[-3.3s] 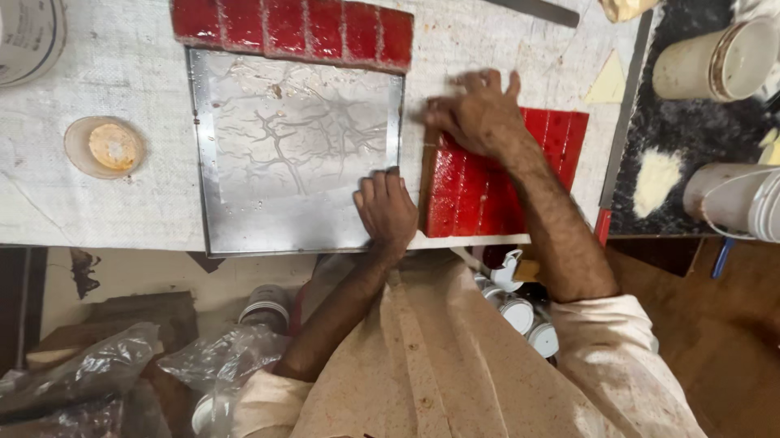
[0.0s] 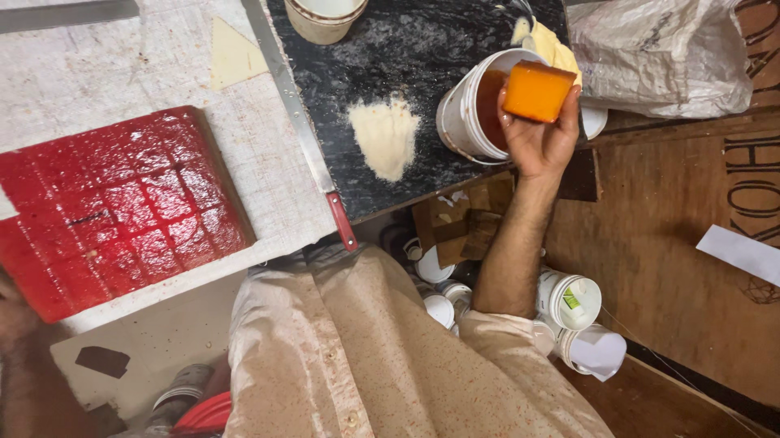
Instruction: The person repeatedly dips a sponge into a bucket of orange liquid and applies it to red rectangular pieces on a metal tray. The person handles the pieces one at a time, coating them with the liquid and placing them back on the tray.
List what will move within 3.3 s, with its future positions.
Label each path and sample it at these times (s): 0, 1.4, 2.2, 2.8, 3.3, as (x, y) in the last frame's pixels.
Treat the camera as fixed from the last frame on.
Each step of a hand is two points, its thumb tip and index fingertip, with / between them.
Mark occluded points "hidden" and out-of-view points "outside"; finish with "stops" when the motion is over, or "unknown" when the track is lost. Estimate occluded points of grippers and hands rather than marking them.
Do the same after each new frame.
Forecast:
red-topped sponge cake piece: (537, 92) (538, 74) (390, 89) (400, 98) (214, 102)
right hand: (583, 91)/(543, 67) (561, 69)/(542, 55) (381, 97)/(410, 81) (394, 88)/(413, 99) (203, 125)/(230, 74)

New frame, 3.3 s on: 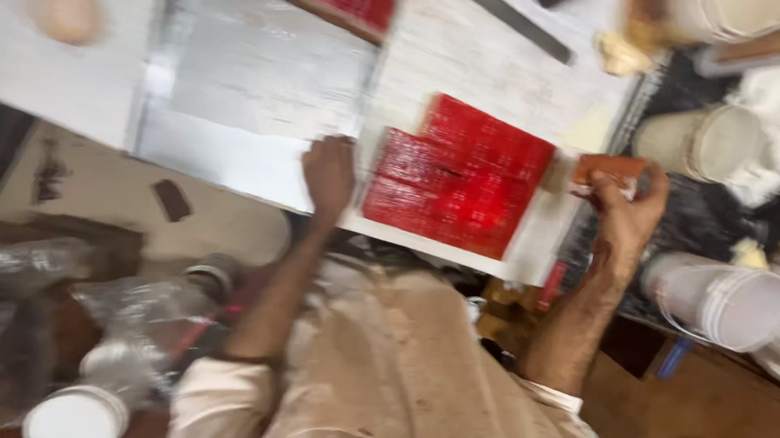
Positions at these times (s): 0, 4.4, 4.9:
red-topped sponge cake piece: (397, 156) (775, 350) outside
right hand: (591, 184)/(635, 167) outside outside

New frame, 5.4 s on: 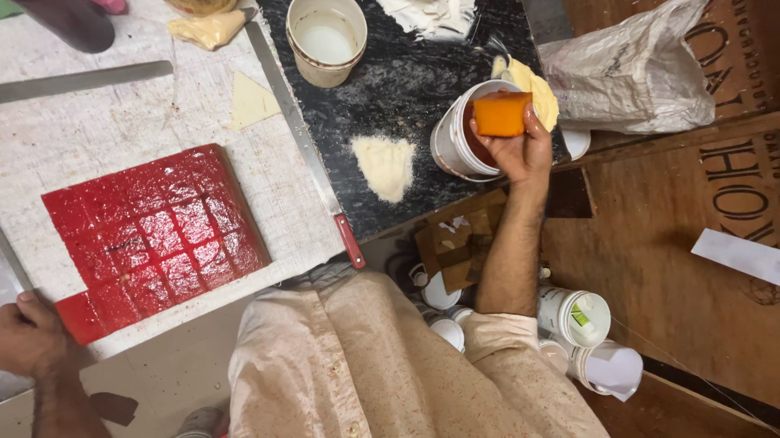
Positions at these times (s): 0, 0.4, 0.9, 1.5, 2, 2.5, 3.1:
red-topped sponge cake piece: (502, 114) (494, 115) (503, 110) (367, 134) (369, 137) (380, 145) outside
left hand: (30, 304)/(41, 322) (25, 304)/(39, 315) (39, 302)/(44, 315) (31, 308)/(38, 325) (35, 310)/(40, 323) (25, 307)/(32, 323) outside
right hand: (533, 104)/(506, 90) (527, 100)/(502, 95) (528, 95)/(508, 86) (359, 127)/(381, 111) (358, 141)/(395, 117) (367, 148)/(396, 122) outside

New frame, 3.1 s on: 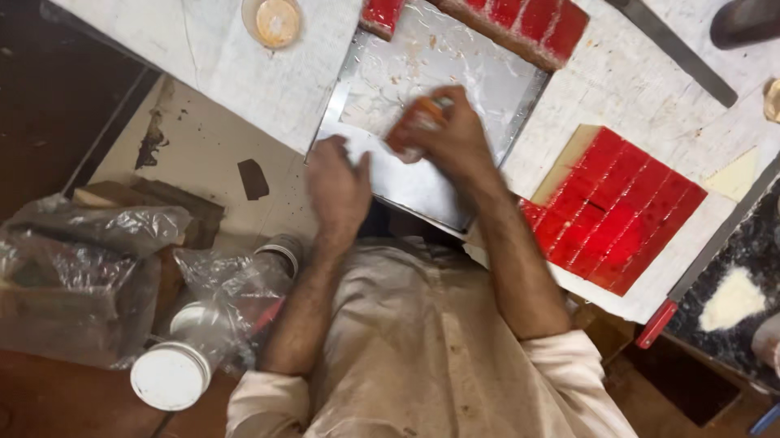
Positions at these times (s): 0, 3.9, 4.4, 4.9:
red-topped sponge cake piece: (530, 215) outside outside outside
right hand: (408, 140)/(439, 99) outside outside outside

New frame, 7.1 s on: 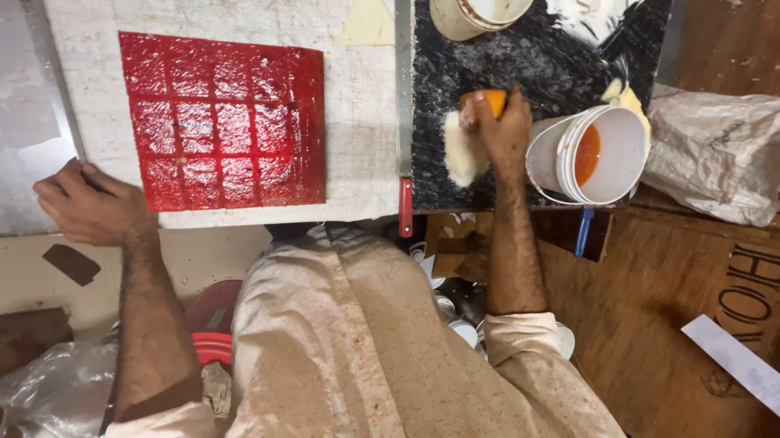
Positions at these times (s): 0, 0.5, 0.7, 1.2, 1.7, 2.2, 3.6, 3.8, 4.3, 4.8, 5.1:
red-topped sponge cake piece: (483, 105) (467, 107) (478, 104) (468, 111) outside outside hidden hidden hidden hidden hidden
red-topped sponge cake piece: (144, 64) (144, 64) (144, 64) (144, 64) (144, 64) (144, 64) (635, 89) (705, 220) (572, 177) (578, 180) (611, 180)
white bucket of orange syrup: (589, 156) (589, 156) (589, 156) (589, 156) (589, 156) (589, 156) (589, 156) (589, 156) (566, 175) (572, 181) (576, 179)
left hand: (87, 173)/(81, 170) (87, 174)/(81, 172) (86, 174)/(77, 169) (94, 189)/(58, 180) outside outside (250, 278)/(249, 245) (507, 244)/(489, 199) (571, 213)/(559, 161) stops
right hand: (476, 93)/(509, 88) (454, 110)/(508, 93) (477, 103)/(488, 107) (443, 103)/(475, 65) outside outside (664, 134)/(652, 79) (769, 251)/(746, 208) (579, 196)/(610, 165) (616, 180)/(601, 167) (641, 184)/(627, 161)

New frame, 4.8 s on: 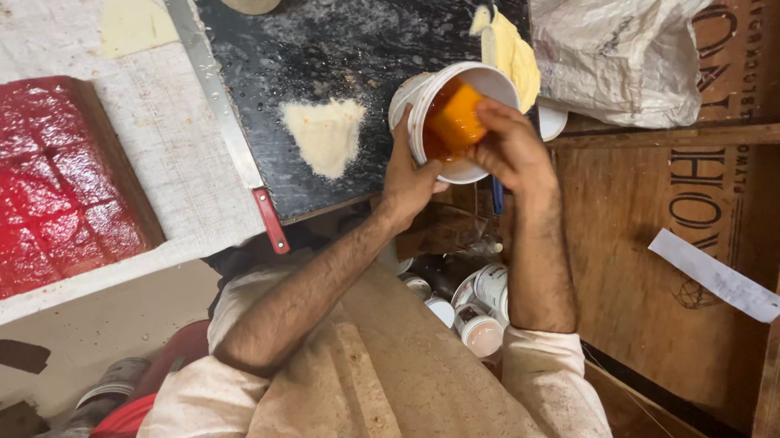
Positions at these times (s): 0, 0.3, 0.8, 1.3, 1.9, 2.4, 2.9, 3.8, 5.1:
red-topped sponge cake piece: (457, 118) (483, 109) (454, 112) (487, 99) (488, 83) (485, 79) (498, 74) (345, 81) outside
white bucket of orange syrup: (456, 120) (457, 116) (461, 116) (443, 107) (450, 101) stops
left hand: (436, 168)/(411, 107) (439, 165)/(410, 103) (438, 166)/(409, 101) (436, 154)/(403, 99) (384, 151)/(373, 129) (258, 183)/(223, 149) (235, 178)/(225, 163) (226, 187)/(216, 175) outside
right hand: (478, 109)/(465, 97) (495, 106)/(480, 83) (431, 135)/(444, 111) (533, 95)/(487, 68) (534, 85)/(496, 52) (527, 73)/(486, 54) (540, 73)/(500, 53) (309, 70)/(356, 52) outside

